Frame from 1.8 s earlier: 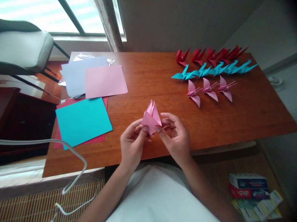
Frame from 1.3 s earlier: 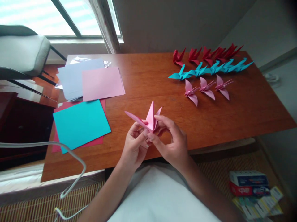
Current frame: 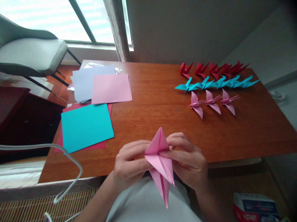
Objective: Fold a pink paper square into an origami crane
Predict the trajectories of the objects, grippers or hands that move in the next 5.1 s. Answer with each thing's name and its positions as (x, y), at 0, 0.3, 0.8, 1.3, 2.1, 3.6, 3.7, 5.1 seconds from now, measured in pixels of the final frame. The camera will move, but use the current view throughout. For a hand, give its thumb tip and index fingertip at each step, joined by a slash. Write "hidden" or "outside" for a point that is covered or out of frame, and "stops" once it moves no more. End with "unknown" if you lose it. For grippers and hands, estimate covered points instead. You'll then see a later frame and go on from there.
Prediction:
partly folded pink origami paper: (161, 162) (164, 161) (166, 166) (161, 164) (165, 153) (161, 135) (161, 135) (163, 138)
left hand: (159, 169)/(164, 165) (161, 171)/(161, 169) (163, 171)/(167, 170) (155, 169)/(153, 170) (161, 159)/(170, 159) (160, 139)/(159, 145) (160, 140)/(158, 147) (166, 145)/(164, 147)
right hand: (165, 158)/(159, 155) (176, 163)/(164, 155) (193, 193)/(152, 166) (205, 190)/(158, 156) (162, 148)/(160, 144) (160, 141)/(160, 140) stops

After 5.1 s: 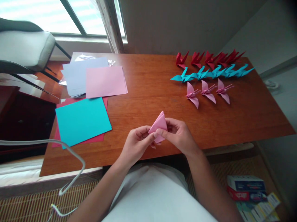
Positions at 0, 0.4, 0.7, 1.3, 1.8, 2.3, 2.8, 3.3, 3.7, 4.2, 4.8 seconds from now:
partly folded pink origami paper: (159, 127) (159, 130) (160, 133) (160, 131) (158, 130) (163, 136) (164, 137) (164, 132) (164, 128) (163, 133) (156, 115)
left hand: (162, 134)/(160, 136) (164, 137)/(160, 140) (164, 137)/(162, 141) (166, 139)/(161, 140) (161, 133)/(160, 137) (163, 138)/(160, 146) (171, 146)/(166, 144) (170, 139)/(168, 143) (164, 134)/(164, 140) (160, 131)/(159, 145) (159, 125)/(162, 122)
right hand: (155, 132)/(157, 131) (156, 125)/(158, 125) (156, 126)/(155, 126) (159, 120)/(156, 124) (158, 132)/(160, 130) (158, 127)/(160, 132) (158, 121)/(160, 129) (165, 116)/(165, 123) (162, 122)/(166, 130) (167, 118)/(168, 127) (161, 121)/(158, 120)

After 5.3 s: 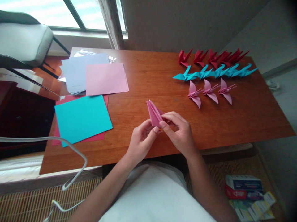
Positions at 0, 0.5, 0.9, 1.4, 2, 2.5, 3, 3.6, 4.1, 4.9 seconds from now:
partly folded pink origami paper: (155, 115) (158, 125) (160, 131) (161, 134) (161, 138) (165, 130) (160, 130) (164, 134) (162, 130) (157, 121)
left hand: (161, 128)/(164, 125) (158, 133)/(154, 123) (160, 136)/(159, 136) (165, 138)/(162, 139) (171, 139)/(165, 146) (172, 143)/(169, 143) (160, 134)/(161, 143) (164, 138)/(161, 144) (160, 133)/(159, 142) (158, 132)/(158, 130)
right hand: (162, 122)/(159, 120) (158, 131)/(156, 129) (160, 133)/(160, 131) (166, 123)/(165, 124) (159, 126)/(158, 129) (170, 117)/(167, 120) (162, 126)/(162, 123) (165, 120)/(166, 126) (168, 115)/(166, 123) (166, 120)/(162, 121)

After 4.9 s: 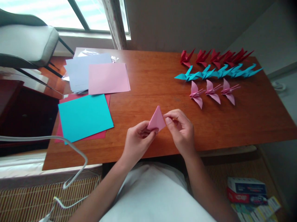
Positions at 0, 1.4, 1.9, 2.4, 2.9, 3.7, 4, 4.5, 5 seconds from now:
partly folded pink origami paper: (157, 120) (152, 112) (151, 113) (156, 118) (155, 119) (165, 121) (171, 122) (162, 123) (162, 121)
left hand: (159, 131)/(158, 129) (154, 117)/(156, 114) (153, 115)/(154, 111) (154, 116)/(158, 119) (154, 116)/(157, 118) (161, 129)/(161, 112) (162, 131)/(167, 119) (164, 128)/(169, 130) (166, 129)/(166, 131)
right hand: (167, 119)/(163, 120) (162, 121)/(150, 117) (162, 123)/(153, 119) (158, 116)/(159, 114) (156, 116)/(156, 117) (167, 114)/(165, 114) (169, 115)/(167, 115) (168, 116)/(170, 106) (167, 115)/(170, 111)

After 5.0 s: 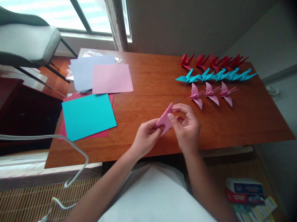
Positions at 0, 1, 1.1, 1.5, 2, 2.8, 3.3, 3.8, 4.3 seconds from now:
partly folded pink origami paper: (165, 120) (164, 121) (163, 121) (159, 118) (155, 116) (155, 116) (154, 116) (160, 117) (159, 117)
left hand: (169, 127)/(169, 130) (169, 127)/(170, 125) (167, 125)/(169, 120) (160, 120)/(162, 114) (151, 116)/(158, 115) (155, 116)/(158, 114) (154, 115)/(154, 117) (157, 120)/(163, 119) (160, 123)/(163, 119)
right hand: (170, 114)/(172, 111) (169, 115)/(168, 113) (169, 115)/(168, 114) (166, 122)/(163, 121) (164, 128)/(158, 130) (164, 128)/(159, 127) (165, 127)/(159, 121) (165, 118)/(164, 117) (162, 119)/(161, 118)

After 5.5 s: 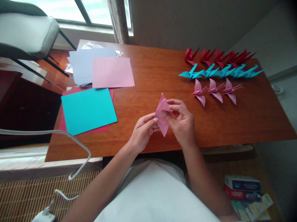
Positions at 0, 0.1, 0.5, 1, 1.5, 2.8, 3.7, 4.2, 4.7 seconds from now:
partly folded pink origami paper: (163, 115) (163, 114) (161, 114) (162, 115) (161, 114) (168, 113) (169, 116) (172, 124) (164, 117)
left hand: (162, 119)/(165, 117) (161, 118)/(164, 117) (157, 117)/(162, 116) (163, 116)/(165, 116) (162, 114)/(165, 117) (164, 116)/(166, 118) (175, 128)/(167, 125) (174, 132)/(165, 134) (160, 113)/(158, 118)
right hand: (163, 112)/(165, 110) (164, 113)/(165, 112) (167, 120)/(161, 119) (171, 115)/(169, 109) (165, 116)/(165, 110) (169, 113)/(168, 112) (168, 120)/(169, 122) (172, 122)/(174, 116) (170, 120)/(171, 116)

